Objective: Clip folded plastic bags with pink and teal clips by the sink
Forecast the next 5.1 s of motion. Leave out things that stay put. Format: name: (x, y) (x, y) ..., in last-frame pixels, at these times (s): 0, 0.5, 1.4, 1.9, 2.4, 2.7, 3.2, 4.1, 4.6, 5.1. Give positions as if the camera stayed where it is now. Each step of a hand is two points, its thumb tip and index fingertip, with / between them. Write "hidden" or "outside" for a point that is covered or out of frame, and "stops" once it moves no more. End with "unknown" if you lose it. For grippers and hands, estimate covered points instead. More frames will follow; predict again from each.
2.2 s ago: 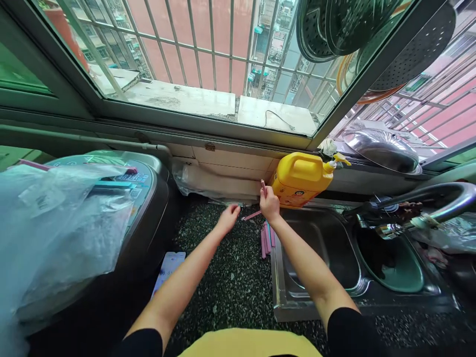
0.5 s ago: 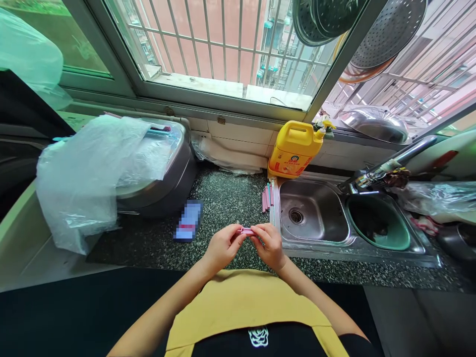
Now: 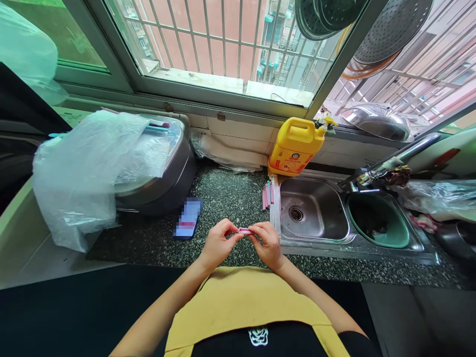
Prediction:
pink sealing clip: (245, 231) (243, 230) (257, 212) (260, 195) (260, 199) stops
pink sealing clip: (109, 110) (109, 110) (109, 110) (109, 110) (109, 110) (109, 110) (114, 114) (146, 107) (147, 130) (215, 209)
narrow clear plastic bag: hidden hidden hidden hidden hidden hidden (84, 165) (118, 162) (111, 173) (197, 243)
left hand: (242, 232)/(237, 235) (241, 231)/(236, 236) (254, 205)/(253, 203) (259, 200)/(263, 201) (221, 204)/(215, 197) (220, 207)/(219, 199) (107, 112)/(112, 110) (113, 89)/(109, 98) (95, 99)/(103, 119) (197, 198)/(192, 214)
right hand: (250, 234)/(247, 230) (249, 232)/(246, 231) (257, 216)/(257, 214) (261, 199)/(260, 201) (253, 200)/(257, 200) (237, 195)/(241, 197) (176, 136)/(178, 140) (159, 112)/(158, 113) (148, 130)/(138, 123) (213, 220)/(208, 217)

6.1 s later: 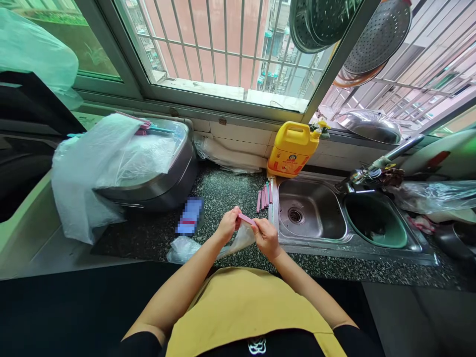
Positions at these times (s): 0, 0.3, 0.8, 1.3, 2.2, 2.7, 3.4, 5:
pink sealing clip: (246, 219) (247, 216) (249, 215) (252, 213) (268, 216) (265, 212) (285, 192) hidden
narrow clear plastic bag: (231, 245) (233, 240) (236, 235) (238, 223) (239, 219) (242, 220) (246, 197) (234, 154)
left hand: (241, 205)/(240, 217) (241, 203)/(240, 216) (252, 217)/(248, 218) (249, 207)/(246, 210) (250, 209)/(246, 212) (253, 212)/(250, 214) (222, 201)/(222, 203) (228, 160)/(231, 157)
right hand: (254, 225)/(249, 221) (254, 223)/(249, 218) (255, 222)/(251, 217) (260, 219)/(259, 215) (263, 208)/(255, 210) (252, 212)/(254, 213) (278, 191)/(281, 197) unknown

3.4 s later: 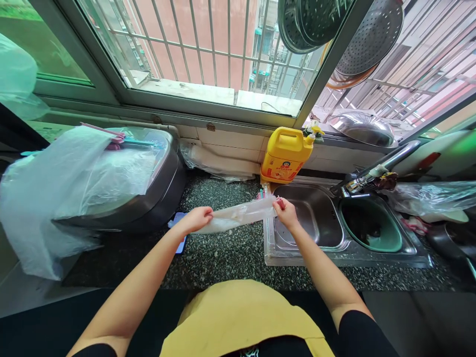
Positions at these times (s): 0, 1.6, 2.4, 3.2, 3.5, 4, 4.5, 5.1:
pink sealing clip: (280, 203) hidden (244, 176) (240, 233) (237, 240) (233, 240) (235, 237) (240, 213)
narrow clear plastic bag: (238, 214) (225, 162) stops
left hand: (212, 218)/(213, 220) (219, 168)/(223, 164) (231, 173)/(232, 178) (236, 228)/(237, 234) (234, 234)/(234, 241) (232, 234)/(232, 242) (234, 227)/(233, 235) (243, 217)/(241, 221)

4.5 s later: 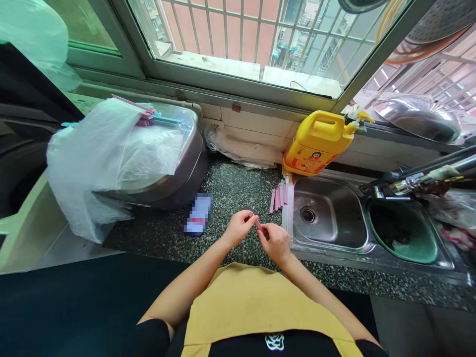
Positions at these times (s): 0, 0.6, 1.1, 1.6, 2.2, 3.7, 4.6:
pink sealing clip: (259, 226) (261, 202) (266, 201) stops
pink sealing clip: (130, 103) (130, 103) (130, 103) (130, 103) (130, 103) (128, 99) (250, 213)
long translucent plastic bag: (86, 159) (86, 159) (86, 159) (86, 159) (86, 159) (103, 168) (231, 225)
left hand: (257, 216)/(255, 224) (263, 206)/(260, 210) (263, 204)/(264, 208) (264, 206)/(264, 209) (232, 207)/(227, 197) (103, 83)/(111, 93) (228, 209)/(230, 223)
right hand: (260, 229)/(260, 229) (262, 211)/(265, 212) (265, 206)/(269, 208) unknown

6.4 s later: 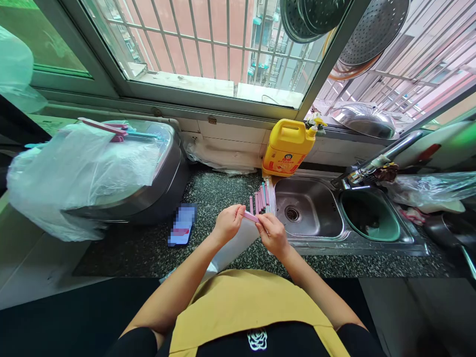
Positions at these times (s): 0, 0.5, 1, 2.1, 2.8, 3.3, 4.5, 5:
pink sealing clip: (251, 217) (247, 216) (246, 215) (252, 216) (279, 206) (263, 211) (274, 149) hidden
long translucent plastic bag: (234, 246) (233, 245) (233, 244) (231, 241) (233, 240) (233, 246) (226, 149) (225, 159)
left hand: (245, 207)/(241, 218) (241, 204)/(239, 216) (240, 203)/(239, 214) (245, 213)/(240, 215) (244, 215)/(241, 220) (249, 224)/(248, 226) (213, 135)/(213, 137) (223, 162)/(227, 159)
right hand: (258, 223)/(252, 217) (256, 223)/(249, 216) (255, 222)/(248, 215) (260, 218)/(259, 223) (269, 210)/(263, 212) (253, 219)/(256, 222) (276, 154)/(278, 153) unknown

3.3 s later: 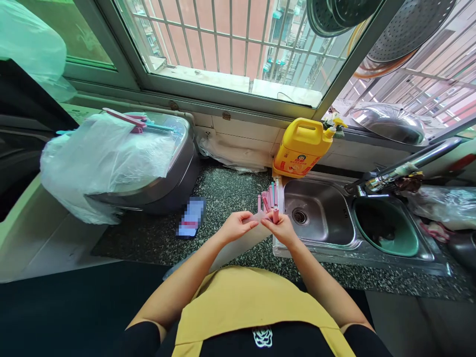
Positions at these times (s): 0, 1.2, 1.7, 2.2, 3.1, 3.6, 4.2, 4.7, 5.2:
pink sealing clip: (272, 211) (288, 148) hidden hidden (258, 201) (247, 230) (245, 235) (244, 237) (250, 228)
long translucent plastic bag: (239, 244) (238, 145) (235, 155) (239, 158) (235, 153) stops
left hand: (257, 224)/(255, 225) (227, 131)/(227, 133) (234, 159)/(237, 156) (233, 158)/(234, 153) (255, 202)/(254, 196) (249, 233)/(244, 228) (247, 237)/(242, 236) (248, 239)/(243, 238) (249, 221)/(247, 221)
right hand: (261, 219)/(264, 222) (290, 154)/(292, 153) unknown

